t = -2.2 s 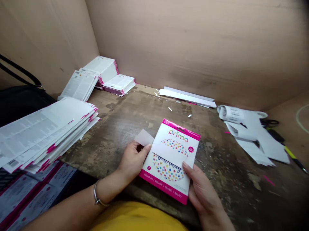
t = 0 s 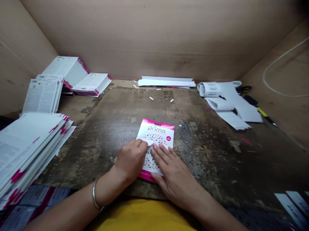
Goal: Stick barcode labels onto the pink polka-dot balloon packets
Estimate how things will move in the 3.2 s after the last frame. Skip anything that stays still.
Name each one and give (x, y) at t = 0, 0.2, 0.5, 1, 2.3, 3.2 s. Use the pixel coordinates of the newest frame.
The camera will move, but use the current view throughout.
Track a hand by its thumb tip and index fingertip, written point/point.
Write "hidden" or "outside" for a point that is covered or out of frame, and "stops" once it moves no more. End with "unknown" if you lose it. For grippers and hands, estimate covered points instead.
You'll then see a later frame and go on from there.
white paper strip: (150, 147) (150, 147) (148, 145) (155, 147) (155, 148) (143, 144)
white barcode label: (291, 209) (291, 209) (291, 209) (291, 209) (247, 179) (153, 146)
left hand: (145, 147)/(143, 151) (146, 150)/(146, 153) (150, 155)/(150, 153) (144, 167)/(154, 157) (148, 162)/(150, 153) (144, 164)/(149, 154)
right hand: (154, 172)/(151, 151) (155, 172)/(151, 150) (155, 173)/(154, 148) (278, 185)/(264, 181) (262, 182)/(259, 182) (156, 145)/(159, 150)

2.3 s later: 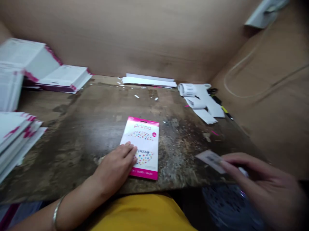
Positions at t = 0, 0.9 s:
white paper strip: (141, 144) (129, 142)
white barcode label: (211, 160) (139, 143)
right hand: (221, 161)/(219, 161) (142, 141)/(144, 146)

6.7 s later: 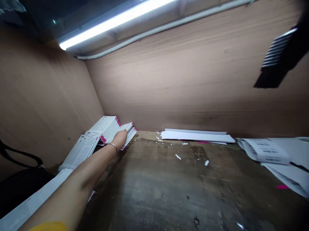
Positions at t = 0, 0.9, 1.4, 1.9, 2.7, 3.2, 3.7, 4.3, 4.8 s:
stack of pink polka-dot balloon packets: (127, 132) outside outside outside outside outside outside outside outside
white paper strip: hidden hidden hidden hidden hidden (197, 136) (197, 136) outside outside
left hand: (128, 136)/(127, 133) outside/(182, 212) outside outside outside (178, 142)/(177, 138) (184, 142)/(183, 142) outside/(182, 212) outside

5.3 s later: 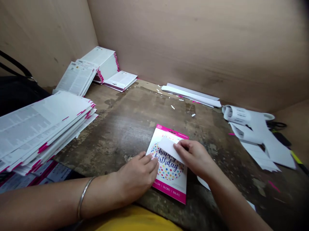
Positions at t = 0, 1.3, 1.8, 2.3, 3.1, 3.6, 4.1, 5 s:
stack of pink polka-dot balloon packets: (167, 162) (164, 159) (168, 161) (171, 161) (189, 160) (174, 161) (172, 161) (170, 156)
white paper strip: (203, 175) (202, 175) (208, 176) (201, 158) (187, 155) (170, 152) (171, 153) (159, 147)
left hand: (154, 173)/(158, 167) (155, 143)/(152, 135) (175, 156)/(166, 144) (173, 157)/(163, 139) (161, 150)/(165, 147) (154, 145)/(158, 146) (158, 145)/(158, 149) (159, 144)/(158, 148)
right hand: (172, 146)/(178, 157) (168, 170)/(164, 159) (173, 173)/(167, 161) (180, 176)/(196, 157) (199, 168)/(192, 151) (190, 164)/(182, 153) (182, 160)/(175, 152) (158, 174)/(161, 152)

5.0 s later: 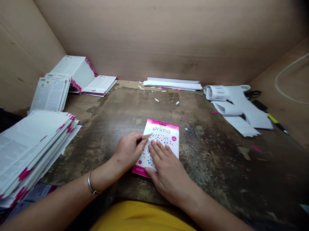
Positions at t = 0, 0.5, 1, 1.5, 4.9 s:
white paper strip: (147, 142) (153, 146) (153, 143) (154, 146) (157, 147)
left hand: (145, 139)/(146, 143) (146, 149)/(148, 147) (146, 148)/(149, 147) (145, 151)/(148, 148) (154, 167)/(155, 153)
right hand: (149, 168)/(150, 146) (159, 170)/(156, 150) (149, 170)/(148, 148) (157, 173)/(156, 151) unknown

